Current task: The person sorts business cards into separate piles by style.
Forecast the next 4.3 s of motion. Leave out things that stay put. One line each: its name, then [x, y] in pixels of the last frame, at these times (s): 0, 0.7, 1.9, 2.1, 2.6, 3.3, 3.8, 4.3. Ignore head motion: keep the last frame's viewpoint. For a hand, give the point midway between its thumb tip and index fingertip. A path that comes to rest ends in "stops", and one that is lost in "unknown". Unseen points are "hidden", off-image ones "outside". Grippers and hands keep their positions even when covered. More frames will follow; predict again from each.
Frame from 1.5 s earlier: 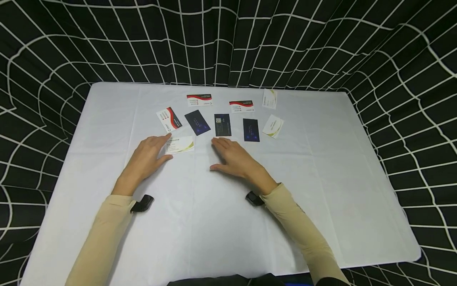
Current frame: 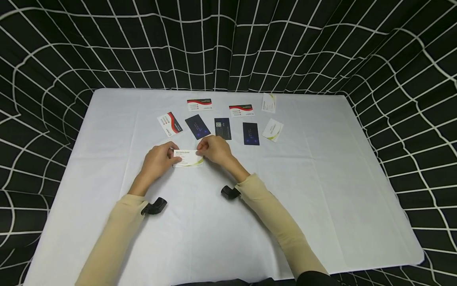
white business card with gold curve: [273, 130] [273, 130] [273, 130] [273, 128] [278, 133] [263, 138] [232, 144] [206, 151]
left hand: [183, 155] [182, 156] [269, 147] [276, 143] [278, 138] [263, 134] [233, 140] [205, 146]
right hand: [202, 152] [202, 153] [275, 125] [279, 127] [285, 128] [274, 133] [244, 141] [216, 147]

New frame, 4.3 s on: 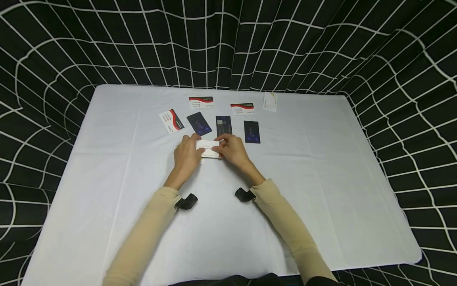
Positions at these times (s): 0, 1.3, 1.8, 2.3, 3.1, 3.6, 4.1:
white business card with gold curve: [208, 149] [193, 155] [192, 156] [194, 155] [188, 157] stops
left hand: [206, 143] [189, 152] [188, 151] [190, 142] [260, 136] [277, 131] [284, 125]
right hand: [218, 144] [205, 150] [205, 152] [207, 153] [262, 133] [281, 118] [275, 101]

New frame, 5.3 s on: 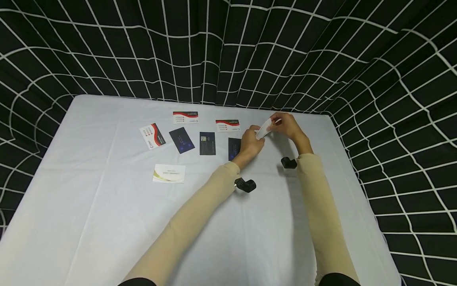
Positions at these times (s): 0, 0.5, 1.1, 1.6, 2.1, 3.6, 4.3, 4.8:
white business card with gold curve: [264, 129] [256, 138] [222, 149] [199, 159] [174, 167] [173, 171] stops
left hand: [266, 132] [260, 134] [226, 145] [201, 153] [174, 161] [169, 165] [213, 162] [239, 161]
right hand: [273, 124] [266, 134] [233, 146] [212, 155] [187, 163] [186, 170] [214, 159] [239, 145]

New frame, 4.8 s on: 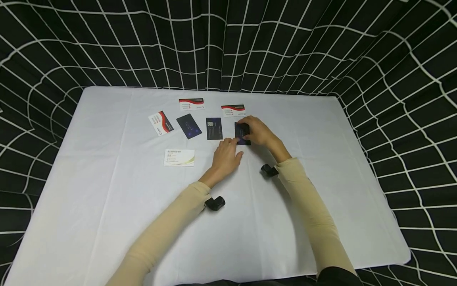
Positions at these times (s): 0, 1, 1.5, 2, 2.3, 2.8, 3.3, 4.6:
dark blue business card: [242, 133] [244, 136] [240, 140] [225, 152] [220, 155] [219, 158] [220, 159] [215, 159]
left hand: [245, 146] [248, 138] [242, 141] [229, 149] [224, 154] [222, 155] [221, 156] [220, 135]
right hand: [245, 130] [253, 127] [249, 133] [234, 147] [228, 151] [227, 153] [227, 155] [218, 125]

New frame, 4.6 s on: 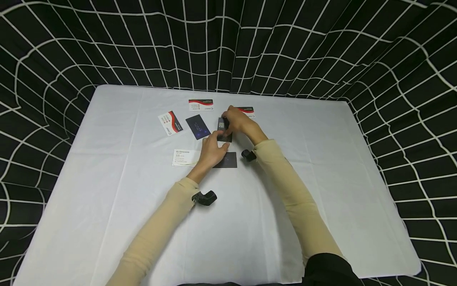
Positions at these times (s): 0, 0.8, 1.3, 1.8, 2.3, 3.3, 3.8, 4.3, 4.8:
dark business card with QR code: [224, 130] [226, 127] [226, 148] [226, 157] [226, 158] [226, 159] [220, 161] stops
dark blue business card: [198, 126] [198, 126] [198, 126] [198, 126] [198, 126] [198, 126] [198, 126] [202, 125] [206, 133]
left hand: [229, 137] [229, 131] [227, 144] [226, 153] [225, 156] [224, 147] [210, 122] [207, 121] [207, 124]
right hand: [228, 126] [239, 122] [236, 144] [237, 153] [237, 155] [232, 155] [217, 136] [212, 133] [217, 129]

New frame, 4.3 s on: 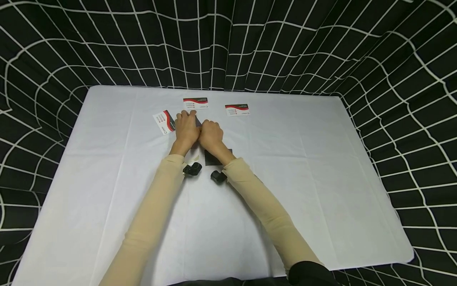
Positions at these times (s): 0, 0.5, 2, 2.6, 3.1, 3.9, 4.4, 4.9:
dark blue business card: [197, 123] [201, 132] [220, 156] [221, 155] [228, 154] stops
left hand: [202, 119] [202, 122] [216, 151] [216, 151] [223, 141] [238, 112] stops
right hand: [207, 131] [212, 127] [231, 151] [232, 151] [237, 144] [247, 110] [246, 109] [250, 107]

